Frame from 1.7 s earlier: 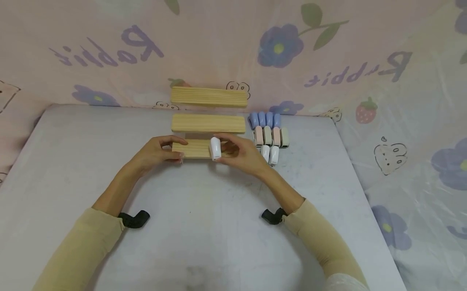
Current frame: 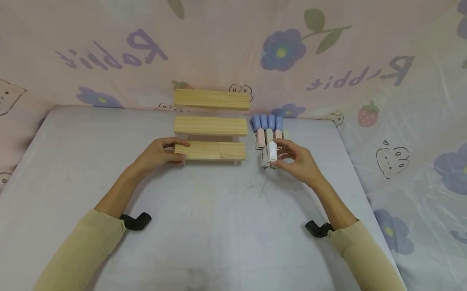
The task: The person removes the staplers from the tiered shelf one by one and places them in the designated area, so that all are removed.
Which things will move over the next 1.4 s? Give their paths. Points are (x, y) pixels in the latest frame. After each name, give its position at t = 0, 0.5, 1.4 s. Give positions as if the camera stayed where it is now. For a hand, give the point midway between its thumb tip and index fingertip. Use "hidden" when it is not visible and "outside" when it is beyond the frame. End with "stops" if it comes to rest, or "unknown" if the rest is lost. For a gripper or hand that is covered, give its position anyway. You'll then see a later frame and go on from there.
white mini stapler: (272, 151) (285, 154) (286, 159)
right hand: (277, 153) (288, 156) (290, 159)

